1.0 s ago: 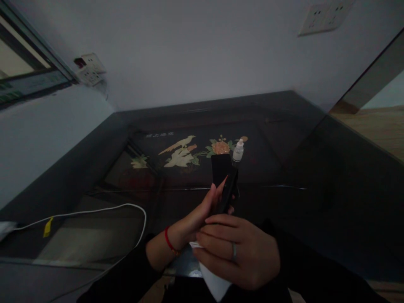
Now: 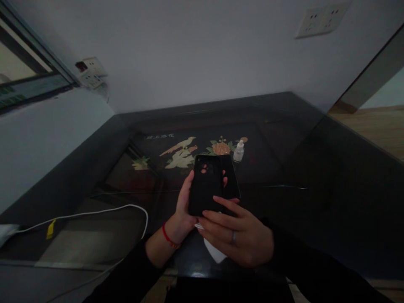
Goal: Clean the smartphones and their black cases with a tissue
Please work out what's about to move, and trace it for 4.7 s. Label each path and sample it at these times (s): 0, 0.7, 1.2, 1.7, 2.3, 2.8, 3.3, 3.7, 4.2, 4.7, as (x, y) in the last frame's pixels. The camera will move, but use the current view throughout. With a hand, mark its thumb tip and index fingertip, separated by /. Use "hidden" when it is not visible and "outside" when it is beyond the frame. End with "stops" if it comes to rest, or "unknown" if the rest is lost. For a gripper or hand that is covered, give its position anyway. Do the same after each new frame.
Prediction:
black phone case: (208, 190) (211, 189) (215, 203) (218, 203) (221, 203) (217, 201) (226, 206) (216, 193) (220, 198) (222, 196)
folded white tissue: (213, 246) (234, 218) (226, 216) (234, 182) (232, 182) (219, 209) (242, 177) (243, 178) (224, 202) (219, 229)
left hand: (194, 171)/(219, 171) (207, 178)/(219, 177) (206, 177)/(230, 193) unknown
right hand: (210, 237)/(198, 233) (232, 209)/(218, 201) (225, 211)/(210, 204) (240, 185)/(222, 174) (243, 182)/(223, 168) (226, 203)/(207, 196) (252, 178)/(231, 165) (250, 179)/(232, 168) (230, 199)/(211, 189) (222, 220)/(205, 217)

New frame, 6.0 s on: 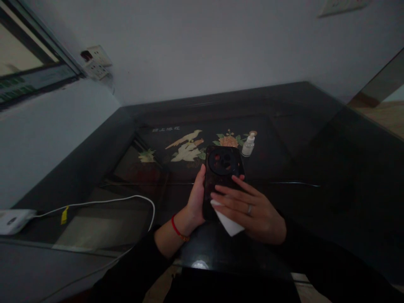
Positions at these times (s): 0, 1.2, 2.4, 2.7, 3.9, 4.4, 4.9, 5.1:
black phone case: (223, 183) (221, 182) (221, 183) (221, 183) (232, 207) (229, 201) (226, 192) (226, 193)
folded white tissue: (228, 219) (240, 196) (222, 216) (232, 239) (242, 181) (234, 197) (248, 172) (252, 174)
right hand: (233, 212)/(215, 206) (246, 196)/(226, 186) (229, 212)/(208, 203) (233, 243)/(215, 234) (249, 182)/(229, 169) (243, 187)/(224, 178) (255, 179)/(233, 165) (260, 176)/(241, 161)

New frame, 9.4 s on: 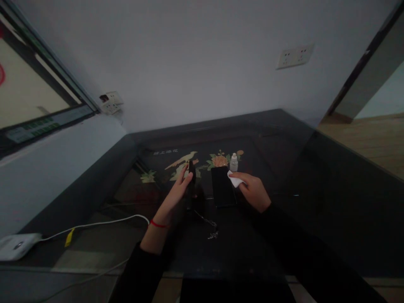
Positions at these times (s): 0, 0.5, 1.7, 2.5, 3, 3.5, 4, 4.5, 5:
black smartphone: (223, 186) (223, 186) (217, 187) (229, 210) (228, 208) (227, 203) (224, 199) (222, 196) (220, 194)
folded white tissue: (235, 179) (232, 178) (234, 181) (233, 184) (229, 185) (217, 206) (216, 207) (216, 210) (222, 195)
left hand: (192, 173)/(191, 166) (202, 177)/(190, 165) (213, 176)/(211, 170) (218, 193)/(223, 183) (211, 188)/(224, 182) (207, 187)/(218, 182) (204, 185)/(216, 179) (201, 183)/(211, 177) (200, 182)/(211, 174)
right hand: (241, 182)/(228, 176) (239, 182)/(227, 175) (233, 179)/(226, 176) (241, 183)/(224, 175) (235, 188)/(219, 178) (226, 201)/(209, 194) (225, 203)/(208, 195) (223, 205)/(207, 198) (227, 198)/(210, 190)

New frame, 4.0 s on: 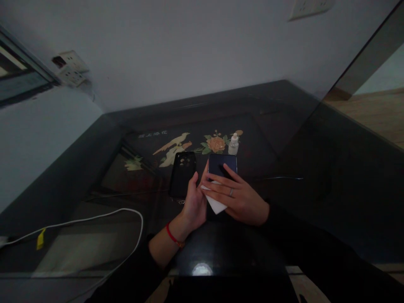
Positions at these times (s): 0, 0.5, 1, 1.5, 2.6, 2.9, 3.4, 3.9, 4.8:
black smartphone: (222, 186) (219, 183) (217, 181) (217, 181) (218, 183) (216, 180) (217, 181) (215, 179) (203, 173)
folded white tissue: (215, 199) (214, 202) (221, 185) (229, 172) (228, 170) (219, 183) (226, 175) (223, 181) (216, 208)
left hand: (199, 173)/(212, 165) (195, 170)/(207, 162) (194, 169)/(206, 160) (194, 168)/(206, 158) (197, 169)/(209, 159) (195, 168)/(207, 158) (195, 169)/(207, 158) (193, 167)/(205, 156) (183, 163)/(194, 150)
right hand: (224, 194)/(204, 186) (222, 196)/(203, 190) (227, 187)/(207, 180) (237, 177)/(218, 166) (235, 179)/(217, 166) (227, 191)/(210, 180) (230, 190)/(215, 179) (230, 194)/(214, 184) (228, 218)/(211, 200)

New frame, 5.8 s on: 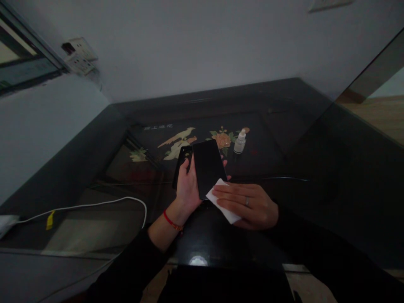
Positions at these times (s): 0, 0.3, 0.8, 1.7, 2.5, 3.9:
black smartphone: (210, 170) (216, 174) (231, 186) (230, 191) (223, 184) (212, 176)
folded white tissue: (223, 201) (218, 191) (219, 209) (235, 174) (234, 177) (237, 183)
left hand: (191, 158)/(202, 147) (197, 161)/(208, 151) (210, 166)/(229, 163) (205, 163)/(230, 162) (199, 160)/(222, 155) (197, 158)/(215, 154)
right hand: (232, 226)/(215, 204) (228, 206)/(212, 192) (228, 221)/(212, 206) (241, 192)/(228, 178) (238, 198)/(225, 181) (244, 203)/(227, 188)

